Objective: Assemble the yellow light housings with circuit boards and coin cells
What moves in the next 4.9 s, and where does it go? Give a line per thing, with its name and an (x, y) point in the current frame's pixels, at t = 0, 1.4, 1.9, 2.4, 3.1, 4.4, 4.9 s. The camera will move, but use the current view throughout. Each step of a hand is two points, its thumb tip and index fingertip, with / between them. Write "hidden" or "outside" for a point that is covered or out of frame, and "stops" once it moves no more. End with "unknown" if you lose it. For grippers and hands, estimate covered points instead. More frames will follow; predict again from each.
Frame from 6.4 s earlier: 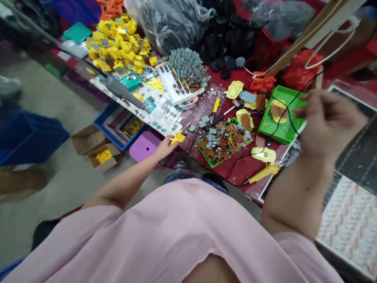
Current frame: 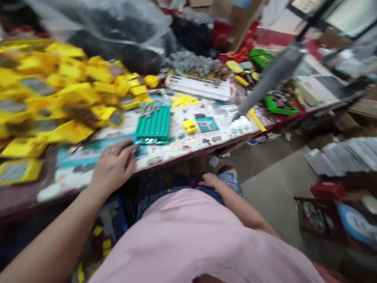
yellow light housing: (190, 126) (188, 138) (189, 141) (162, 135) (153, 133) (166, 144) (157, 134)
small yellow battery cover: hidden hidden hidden hidden (173, 108) (172, 138) (161, 127)
left hand: (133, 161)/(136, 151) (196, 139)/(185, 124) (199, 138)/(188, 130) (173, 130)/(164, 126) (144, 130)/(146, 121) (154, 128)/(165, 129) (155, 130)/(152, 123)
right hand: (200, 177)/(201, 173) (193, 145)/(192, 119) (194, 146)/(190, 124) (183, 124)/(176, 115) (172, 109)/(172, 107) (181, 142)/(171, 142) (170, 138)/(161, 135)

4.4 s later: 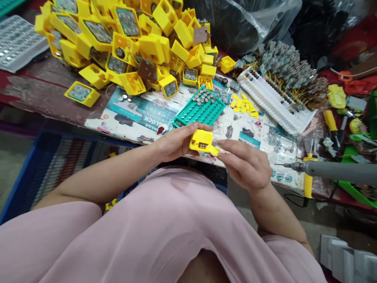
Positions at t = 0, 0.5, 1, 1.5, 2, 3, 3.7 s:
yellow light housing: (201, 142) (203, 131) (201, 132) (208, 135) (208, 141) (223, 153) (239, 152)
small yellow battery cover: (214, 151) (211, 130) (206, 132) (213, 138) (216, 142) hidden hidden
gray electric screwdriver: (339, 171) (339, 171) (339, 171) (339, 171) (339, 171) (339, 171) (367, 121)
small gray circuit board: hidden hidden hidden hidden hidden (223, 153) (240, 151)
left hand: (202, 124)/(211, 131) (204, 133)/(205, 119) (204, 134)/(202, 122) (207, 132)/(207, 122) (218, 151)/(214, 126) (221, 159)/(231, 140) (238, 157)/(258, 140)
right hand: (220, 160)/(211, 157) (211, 146)/(205, 141) (206, 148)/(202, 138) (210, 146)/(217, 133) (216, 152)/(216, 121) (363, 180)/outside (319, 129)/(321, 128)

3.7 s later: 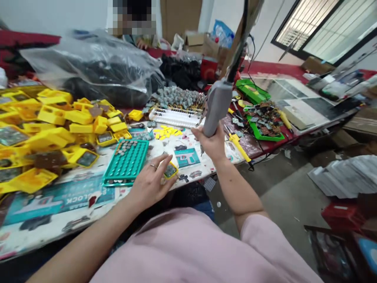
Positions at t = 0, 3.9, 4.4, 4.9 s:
gray electric screwdriver: (216, 108) (211, 120) (220, 125) (227, 128)
left hand: (174, 174)/(174, 154) (181, 152)/(179, 156) (168, 152)/(172, 151) (166, 174)/(166, 169)
right hand: (189, 129)/(200, 124) (188, 115)/(187, 101) unknown

